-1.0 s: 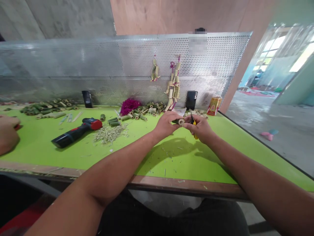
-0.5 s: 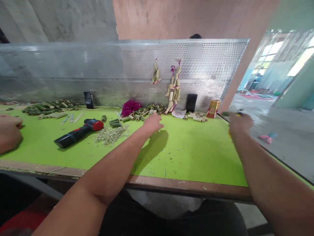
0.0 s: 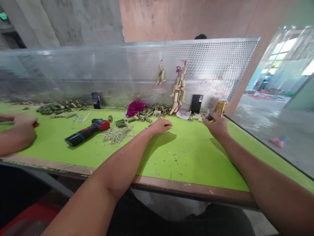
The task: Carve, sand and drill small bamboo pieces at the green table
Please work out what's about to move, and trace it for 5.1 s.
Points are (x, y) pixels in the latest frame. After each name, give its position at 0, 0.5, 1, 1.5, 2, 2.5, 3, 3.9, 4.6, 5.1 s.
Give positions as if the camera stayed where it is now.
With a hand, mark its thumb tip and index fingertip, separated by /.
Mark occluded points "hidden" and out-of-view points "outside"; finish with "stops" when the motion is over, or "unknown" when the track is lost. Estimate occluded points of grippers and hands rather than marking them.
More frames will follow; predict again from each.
yellow utility knife: (211, 120) (206, 122) (204, 124) (203, 124) (205, 123) (191, 129) (189, 126) (188, 128) (194, 139) (188, 128)
short green bamboo piece: (122, 125) (122, 125) (124, 124) (156, 111) (182, 124) (181, 130) (175, 124) (177, 126) stops
left hand: (170, 127)/(171, 127) (145, 110)/(146, 111) (125, 126)/(124, 126) (156, 116)/(159, 110) (183, 127)/(182, 123) (184, 135)/(182, 132) (177, 127)/(176, 125) (179, 130)/(178, 127) (178, 129)/(178, 126) (181, 130)/(178, 127)
right hand: (205, 119)/(206, 119) (200, 124)/(203, 126) (198, 125)/(200, 127) (197, 126)/(200, 127) (197, 124)/(197, 123) (183, 131)/(186, 129) (187, 128)/(188, 131) (186, 127)/(189, 132) (183, 129)/(189, 136) (185, 126)/(191, 131)

